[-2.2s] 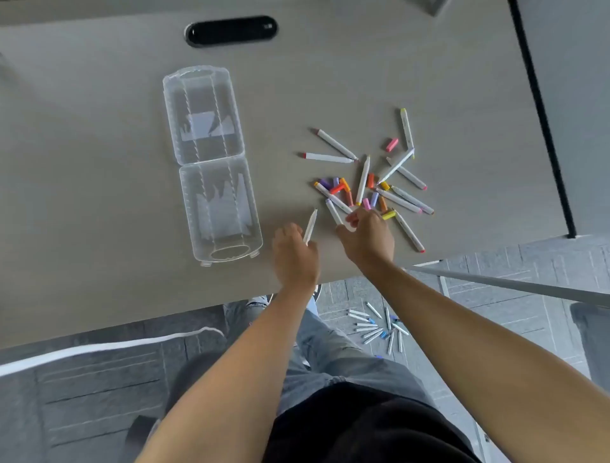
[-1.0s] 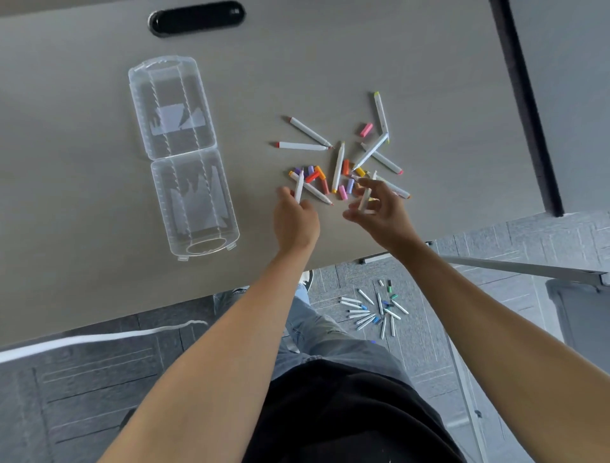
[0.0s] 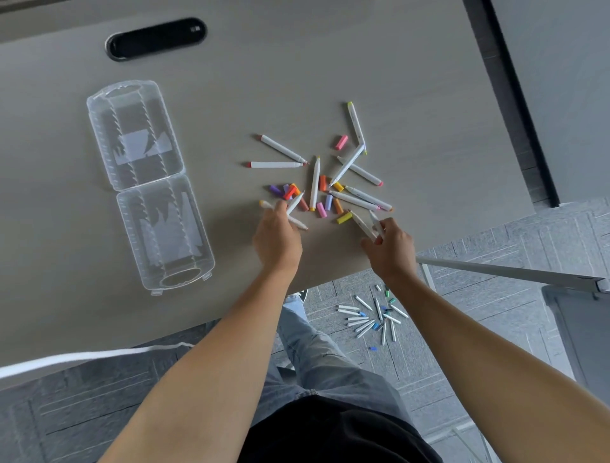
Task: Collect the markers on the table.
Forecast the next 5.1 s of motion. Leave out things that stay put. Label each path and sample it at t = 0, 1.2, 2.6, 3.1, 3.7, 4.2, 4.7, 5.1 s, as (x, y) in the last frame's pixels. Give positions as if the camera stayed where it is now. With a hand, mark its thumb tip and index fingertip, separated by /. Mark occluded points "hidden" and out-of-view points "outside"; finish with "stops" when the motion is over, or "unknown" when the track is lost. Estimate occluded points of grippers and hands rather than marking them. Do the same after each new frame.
bunch of white markers with yellow, orange and red ends: (294, 204) (313, 170) (290, 151) (287, 154) (289, 153) (289, 139) (304, 132) (315, 118)
bunch of white markers with pink and lilac ends: (376, 225) (357, 190) (368, 186) (372, 189) (362, 159) (340, 160) (384, 151) (390, 157)
left hand: (283, 223)/(285, 208) (314, 179)/(306, 181) (284, 171)/(283, 164) (278, 174)/(280, 168) (290, 161)/(285, 173) (282, 156)/(280, 143) (305, 138)/(298, 148) (328, 123)/(329, 136)
right hand: (367, 241)/(376, 236) (361, 197)/(368, 197) (375, 194)/(380, 195) (374, 199)/(386, 198) (365, 168)/(369, 165) (352, 163)/(346, 155) (380, 163)/(392, 176) (385, 167)/(386, 164)

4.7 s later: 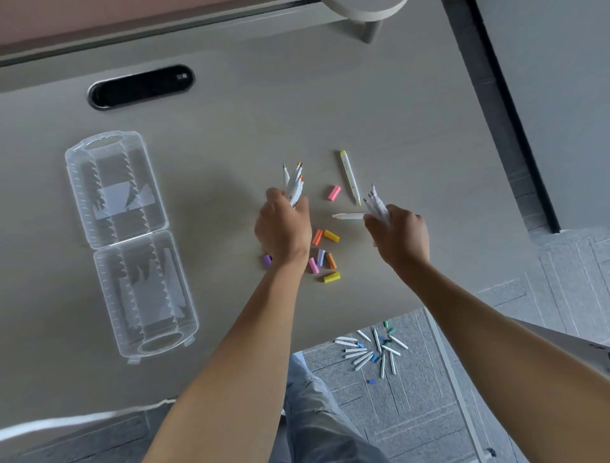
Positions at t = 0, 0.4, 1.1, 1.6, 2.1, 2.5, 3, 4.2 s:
bunch of white markers with yellow, orange and red ends: (294, 189) (302, 176) (357, 163) (365, 156) (312, 184) (230, 246) (231, 268) (244, 285)
bunch of white markers with pink and lilac ends: (378, 207) (384, 213) (380, 227) (395, 225) (406, 207) (345, 224) (307, 250) (305, 288)
left hand: (295, 196)/(288, 204) (319, 182)/(320, 193) (344, 170)/(349, 172) (355, 163)/(356, 164) (335, 192)/(326, 207) (248, 265)/(244, 265) (231, 271)/(229, 291) (249, 332)/(244, 336)
right hand: (375, 220)/(387, 233) (381, 223)/(381, 220) (380, 229)/(386, 230) (393, 228)/(403, 238) (395, 223)/(390, 234) (324, 234)/(324, 256) (275, 255)/(285, 272) (276, 314)/(273, 316)

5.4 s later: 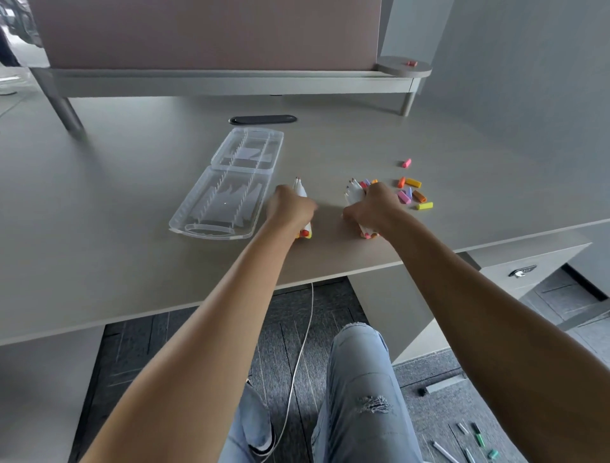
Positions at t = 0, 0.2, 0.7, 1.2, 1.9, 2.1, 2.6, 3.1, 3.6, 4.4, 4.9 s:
bunch of white markers with yellow, orange and red ends: (302, 205) (320, 217) (335, 224) stops
bunch of white markers with pink and lilac ends: (357, 200) (360, 216) (356, 222) (356, 221) (361, 226) stops
handful of purple, red and orange marker caps: (368, 183) (368, 183) (368, 183) (368, 183) (368, 183) (368, 183) (368, 183) (350, 166) (351, 169) (352, 175) hidden
handful of yellow, pink and orange marker caps: (413, 194) (413, 194) (413, 194) (413, 194) (413, 194) (413, 194) (413, 194) (447, 195) hidden hidden hidden
left hand: (310, 206)/(299, 206) (325, 209)/(312, 205) (321, 208)/(310, 216) (317, 218)/(304, 211) (371, 191)/(356, 178) (370, 193)/(360, 176) (368, 189)/(353, 187) (352, 163)/(355, 162) (376, 187)/(360, 179) (355, 170)/(360, 167) (347, 168)/(354, 173)
right hand: (349, 215)/(360, 209) (349, 213)/(365, 209) (364, 209)/(373, 211) (359, 214)/(371, 219) (428, 211)/(447, 200) (424, 203)/(443, 193) (423, 202)/(436, 193) (447, 186)/(444, 193) (413, 187)/(413, 185) (443, 179)/(438, 187) (434, 185)/(427, 190)

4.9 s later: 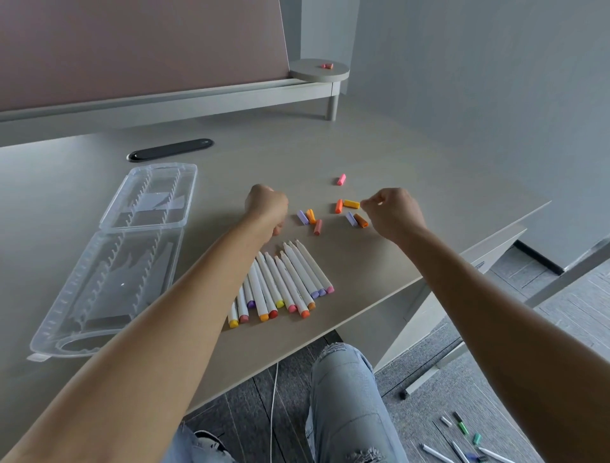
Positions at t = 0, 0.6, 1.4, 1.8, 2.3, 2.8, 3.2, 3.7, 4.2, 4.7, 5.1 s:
handful of purple, red and orange marker caps: hidden hidden (291, 202) (298, 206) (306, 210) (314, 215) hidden hidden hidden hidden hidden
handful of yellow, pink and orange marker caps: hidden hidden (374, 215) (371, 212) (368, 209) (365, 205) hidden hidden hidden hidden hidden
left hand: (276, 202)/(285, 206) (307, 213)/(288, 207) (294, 191)/(298, 194) (293, 199)/(308, 197) (296, 202)/(307, 202) (309, 214)/(303, 215) (296, 196)/(289, 214) (297, 198)/(308, 207) (339, 219)/(313, 223) (307, 196)/(298, 206) (321, 173)/(321, 177)
right hand: (374, 207)/(368, 213) (371, 209)/(375, 212) (370, 202)/(368, 199) (340, 216)/(359, 216) (350, 204)/(357, 217) (377, 203)/(359, 204) (359, 197)/(356, 198) (363, 191)/(371, 211) (359, 196)/(353, 207) (338, 204)/(350, 208) (367, 196)/(375, 210)

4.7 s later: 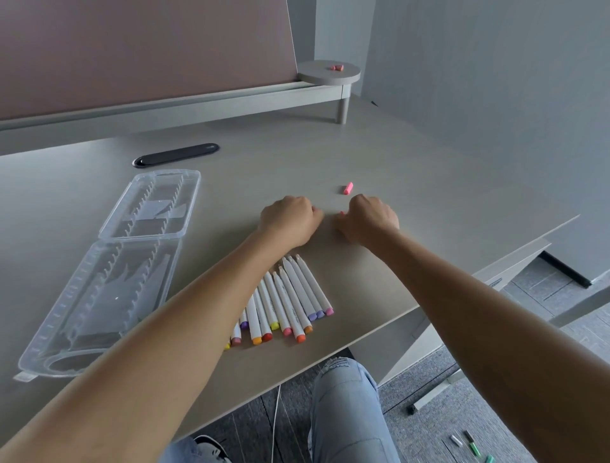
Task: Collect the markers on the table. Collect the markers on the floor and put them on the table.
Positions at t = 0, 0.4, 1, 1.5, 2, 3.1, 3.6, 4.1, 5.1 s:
handful of purple, red and orange marker caps: hidden hidden hidden (218, 202) (235, 219) (251, 247) (251, 247) (251, 247) hidden
left hand: (309, 207)/(300, 217) (326, 182)/(326, 186) (324, 190)/(321, 195) (221, 178)/(219, 194) (237, 199)/(238, 212) (235, 202)/(256, 210) (350, 459)/outside outside outside
right hand: (343, 215)/(355, 220) (373, 207)/(382, 223) (374, 208)/(381, 221) (300, 188)/(299, 204) (278, 187)/(276, 209) (330, 224)/(313, 227) outside outside outside

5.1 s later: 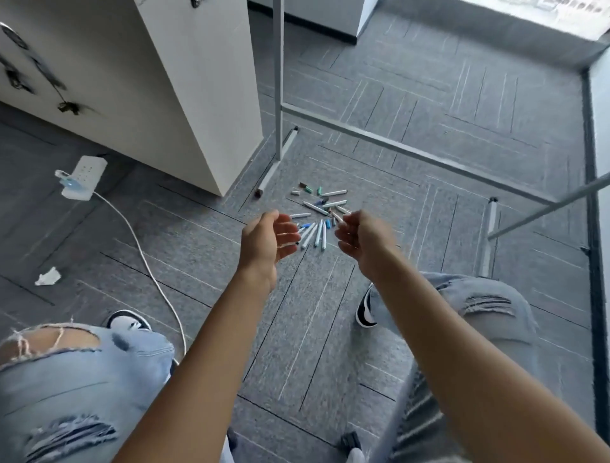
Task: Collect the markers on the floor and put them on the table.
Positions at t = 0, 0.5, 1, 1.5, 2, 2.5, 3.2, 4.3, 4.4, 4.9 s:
bunch of white markers with gray and dark ends: (307, 234) (307, 234) (307, 234) (291, 221) (294, 225) (303, 214) (299, 216) (313, 219) stops
bunch of white markers with blue and green ends: (323, 235) (323, 235) (323, 235) (323, 214) (317, 214) (334, 205) (344, 197) (345, 195) (346, 195) (341, 198)
left hand: (277, 216)/(291, 222) (284, 218)/(289, 220) (288, 231)/(284, 227) (285, 227)/(283, 226) (291, 233)/(286, 233) (304, 219)/(300, 227) (300, 223)/(297, 229) (310, 226)/(307, 233) (309, 223)/(307, 232) (313, 231)/(306, 228)
right hand: (350, 221)/(343, 219) (333, 222)/(329, 226) (325, 233)/(328, 235) (327, 225)/(328, 229) (318, 228)/(322, 233) (341, 217)/(345, 220) (349, 212)/(352, 217) (346, 212)/(354, 217) (347, 210)/(353, 217) (348, 211)/(348, 212)

